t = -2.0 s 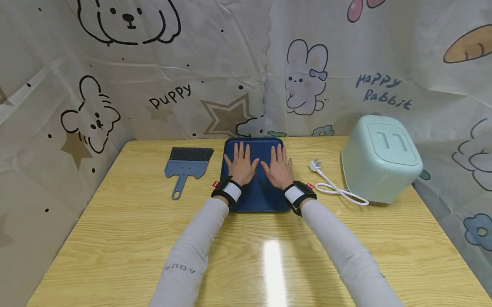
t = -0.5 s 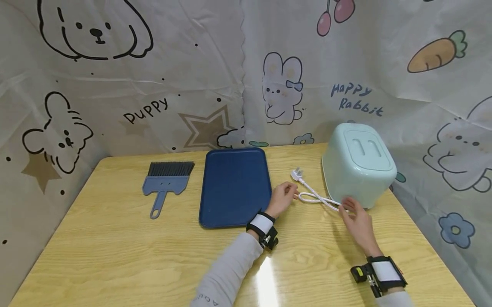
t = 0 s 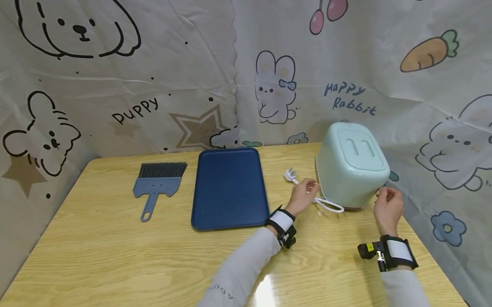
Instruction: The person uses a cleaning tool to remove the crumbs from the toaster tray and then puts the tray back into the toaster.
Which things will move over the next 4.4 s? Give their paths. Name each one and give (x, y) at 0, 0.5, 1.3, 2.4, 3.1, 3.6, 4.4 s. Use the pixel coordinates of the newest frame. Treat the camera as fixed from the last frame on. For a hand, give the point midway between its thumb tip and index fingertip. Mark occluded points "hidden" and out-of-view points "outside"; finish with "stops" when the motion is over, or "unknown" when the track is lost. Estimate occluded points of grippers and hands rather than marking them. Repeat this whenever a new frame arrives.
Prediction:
mint green toaster: (352, 165) (352, 165) (351, 172) (350, 183) stops
left hand: (310, 181) (327, 173) (324, 179) (311, 191) (317, 233) (329, 225) (329, 222)
right hand: (374, 187) (376, 167) (371, 174) (368, 188) stops

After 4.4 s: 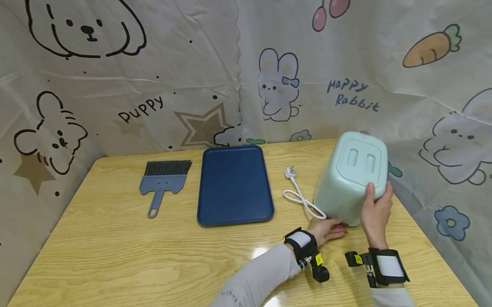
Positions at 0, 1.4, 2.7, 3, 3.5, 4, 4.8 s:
metal crumb tray: hidden hidden (334, 225) (332, 228) (331, 232) (329, 235) (319, 240)
left hand: (333, 218) (330, 215) (326, 224) (323, 226) (320, 234) (317, 242) (297, 248)

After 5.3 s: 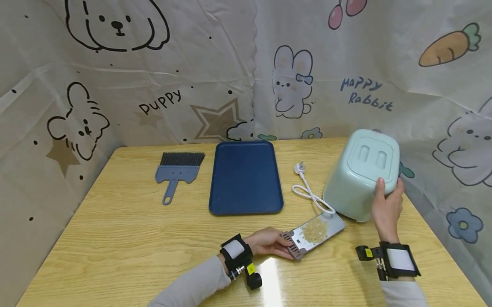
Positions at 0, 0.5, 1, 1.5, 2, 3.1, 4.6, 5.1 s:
metal crumb tray: (314, 234) (295, 227) (277, 207) (261, 181) (256, 166) (256, 161) (277, 179) (278, 180)
left hand: (286, 237) (269, 233) (254, 218) (243, 195) (244, 182) (253, 181) (166, 186) (170, 191)
right hand: (382, 178) (382, 179) (380, 176) (315, 165) (272, 179) (255, 179) (290, 183) (290, 185)

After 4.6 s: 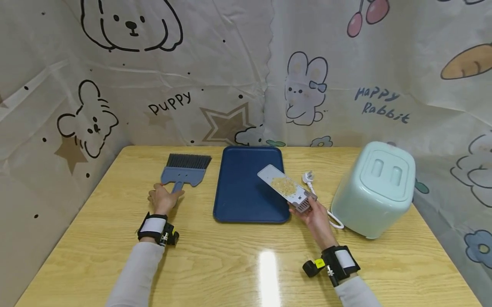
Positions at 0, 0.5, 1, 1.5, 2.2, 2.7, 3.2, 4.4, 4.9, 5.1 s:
blue-gray hand brush: (184, 173) (185, 174) (184, 174) (183, 171) (205, 170) (240, 174) (254, 180) (242, 181) (239, 182) (237, 182)
left hand: (171, 188) (175, 193) (179, 192) (175, 189) (177, 178) (207, 172) (224, 176) (213, 179) (210, 180) (208, 181)
right hand: (298, 192) (298, 194) (299, 193) (300, 189) (301, 183) (291, 175) (285, 174) (297, 177) (302, 177) (301, 177)

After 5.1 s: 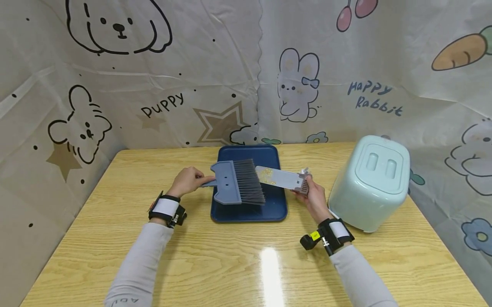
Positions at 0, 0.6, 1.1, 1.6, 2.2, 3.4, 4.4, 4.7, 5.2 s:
blue-gray hand brush: (232, 182) (226, 182) (223, 176) (245, 174) (246, 181) (232, 179) (227, 181) (226, 183) (223, 179)
left hand: (204, 182) (200, 181) (196, 175) (214, 173) (217, 178) (205, 177) (201, 179) (199, 180) (196, 177)
right hand: (297, 175) (299, 174) (300, 174) (286, 170) (288, 171) (294, 172) (296, 173) stops

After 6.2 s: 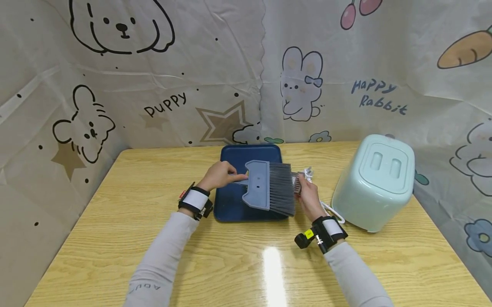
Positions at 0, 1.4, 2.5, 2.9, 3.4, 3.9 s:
metal crumb tray: (296, 182) (281, 179) (281, 178) (282, 178) (284, 178) (291, 181)
blue-gray hand brush: (264, 186) (243, 179) (235, 181) (233, 182) (230, 184) (252, 178)
left hand: (233, 178) (214, 175) (208, 176) (206, 178) (203, 178) (221, 174)
right hand: (291, 175) (294, 175) (297, 176) (299, 176) (302, 177) (296, 176)

